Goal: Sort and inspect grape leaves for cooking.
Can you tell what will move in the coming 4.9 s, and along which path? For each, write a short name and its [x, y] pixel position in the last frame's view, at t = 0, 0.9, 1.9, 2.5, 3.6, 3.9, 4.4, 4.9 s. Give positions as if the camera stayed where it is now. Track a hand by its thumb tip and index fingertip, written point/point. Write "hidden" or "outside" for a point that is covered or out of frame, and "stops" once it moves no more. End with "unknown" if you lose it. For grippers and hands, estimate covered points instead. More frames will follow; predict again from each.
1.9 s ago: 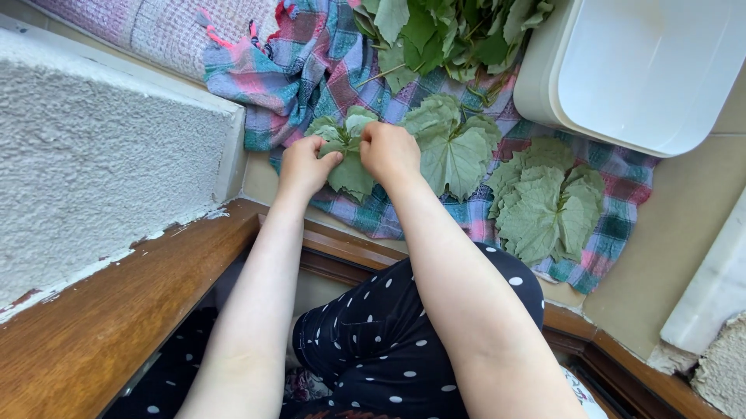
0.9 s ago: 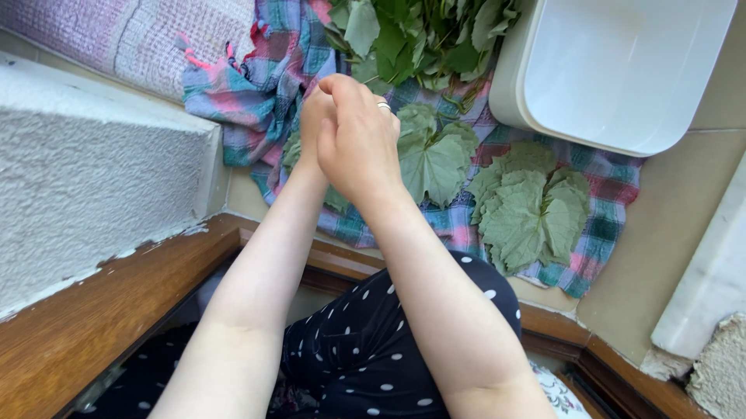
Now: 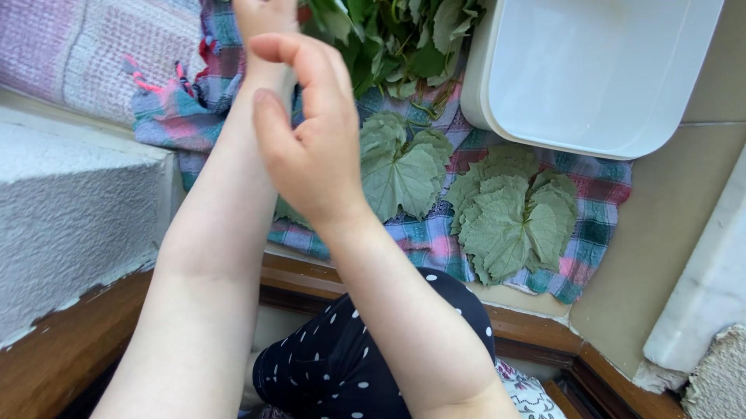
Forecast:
pale jagged grape leaf: hidden [229, 180] [236, 211] [282, 192] [401, 192] [391, 194] [401, 184] [407, 194]
right hand: [269, 97]/[266, 61] [227, 121]/[229, 111] [242, 141]/[262, 144] [351, 107]/[357, 99] [419, 187]/[426, 172] [414, 188]/[433, 166] [415, 186]/[436, 164] [421, 190]/[442, 168]

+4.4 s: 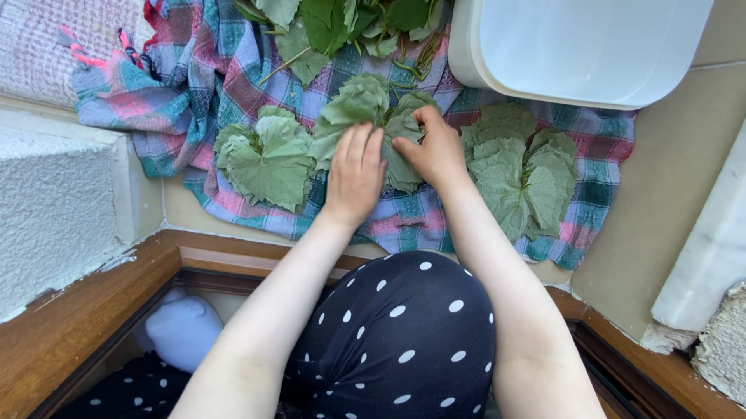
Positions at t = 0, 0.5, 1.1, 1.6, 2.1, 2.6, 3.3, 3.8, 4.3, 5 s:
large green grape leaf: hidden hidden hidden hidden outside [113, 40] [123, 147] [155, 164] [193, 169] [210, 106]
left hand: [379, 162]/[380, 133] [394, 172]/[364, 103] [371, 184]/[345, 110] [321, 17]/[315, 3] [207, 19]/[206, 12] [83, 18]/outside [41, 32]/[22, 13] [178, 67]/[181, 68] [209, 76]/[199, 75] [203, 64]/[197, 61]
right hand: [396, 142]/[416, 116] [402, 145]/[423, 120] [274, 127]/[292, 95] [224, 71]/[248, 24] [224, 56]/[236, 22] [251, 60]/[272, 8] [225, 95]/[220, 70] [220, 76]/[227, 69] [225, 71]/[236, 73] [256, 50]/[265, 74]

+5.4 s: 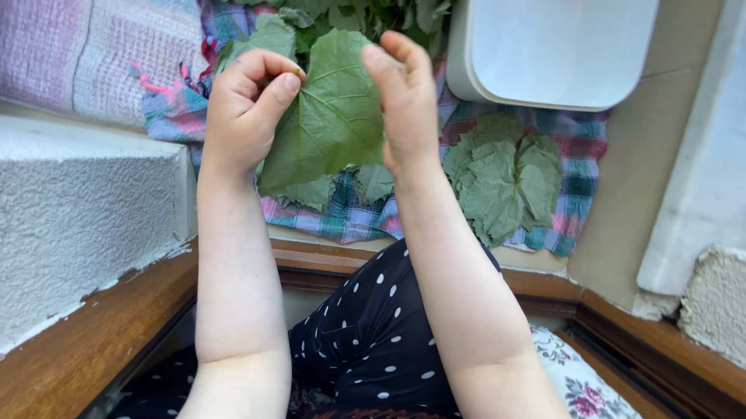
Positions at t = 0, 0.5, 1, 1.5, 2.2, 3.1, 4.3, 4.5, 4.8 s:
large green grape leaf: [326, 116] [579, 168] [539, 198] [528, 191] stops
pale grape leaf with folded edge: [263, 37] [263, 37] [263, 37] [263, 37] [263, 37] [263, 37] [271, 66] [274, 65] [298, 135]
left hand: [294, 80]/[296, 79] [541, 157]/[554, 106] [507, 188]/[504, 168] [516, 173]/[505, 165] [521, 216]/[538, 190] [489, 209]/[512, 158] [238, 75]/[224, 76] [249, 78]/[238, 74] [279, 119]/[276, 92]
right hand: [384, 57]/[405, 33] [607, 154]/[601, 132] [562, 192]/[567, 186] [508, 184]/[556, 166] [508, 185]/[553, 166] [497, 188]/[557, 170] [316, 127]/[307, 90] [323, 119]/[319, 81] [319, 111]/[324, 81]

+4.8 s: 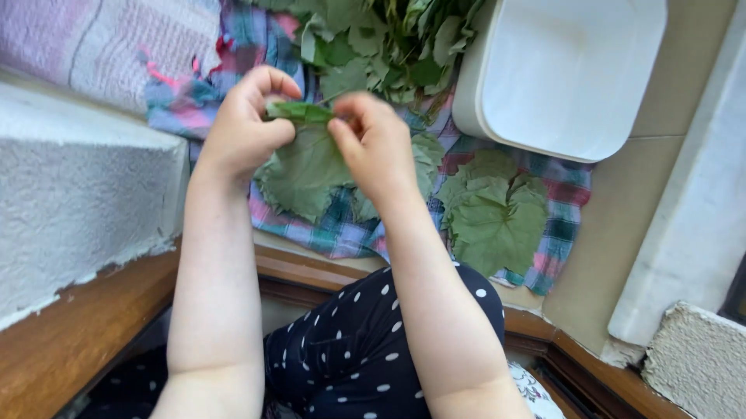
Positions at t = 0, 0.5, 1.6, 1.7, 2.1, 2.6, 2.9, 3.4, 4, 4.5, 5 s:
pale grape leaf with folded edge: [309, 145] [297, 180] [340, 147] [336, 147] [339, 165] [425, 187] [426, 174] [430, 169] [443, 176] stops
left hand: [292, 126]/[294, 99] [319, 148]/[319, 139] [362, 116]/[354, 106] [359, 114]/[351, 106] [343, 126]/[340, 111] [391, 154]/[392, 150] [389, 149]/[379, 147] [405, 170]/[404, 161] [419, 204]/[399, 135] [401, 150]/[381, 112] outside
right hand: [335, 124]/[345, 96] [326, 142]/[330, 139] [369, 106]/[370, 127] [363, 109]/[364, 130] [442, 90]/[471, 73] [425, 180]/[423, 173] [427, 174]/[437, 164] [427, 169]/[438, 159] [432, 177]/[446, 161] [363, 102]/[389, 68] [430, 61]/[451, 31]

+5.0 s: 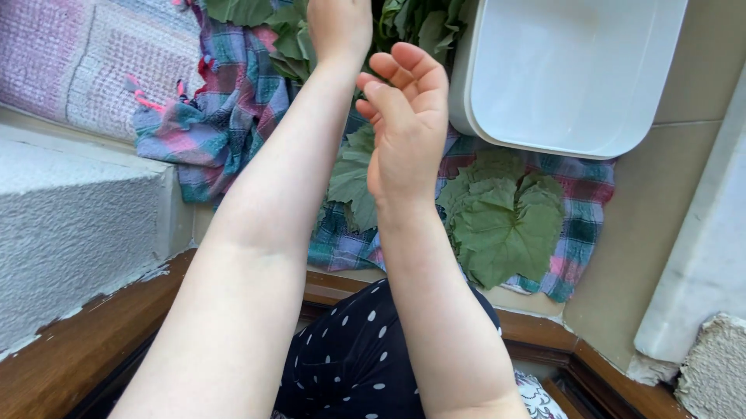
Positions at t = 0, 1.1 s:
left hand: outside [258, 212]/[279, 196]
right hand: [381, 83]/[403, 48] [278, 207]/[277, 195]

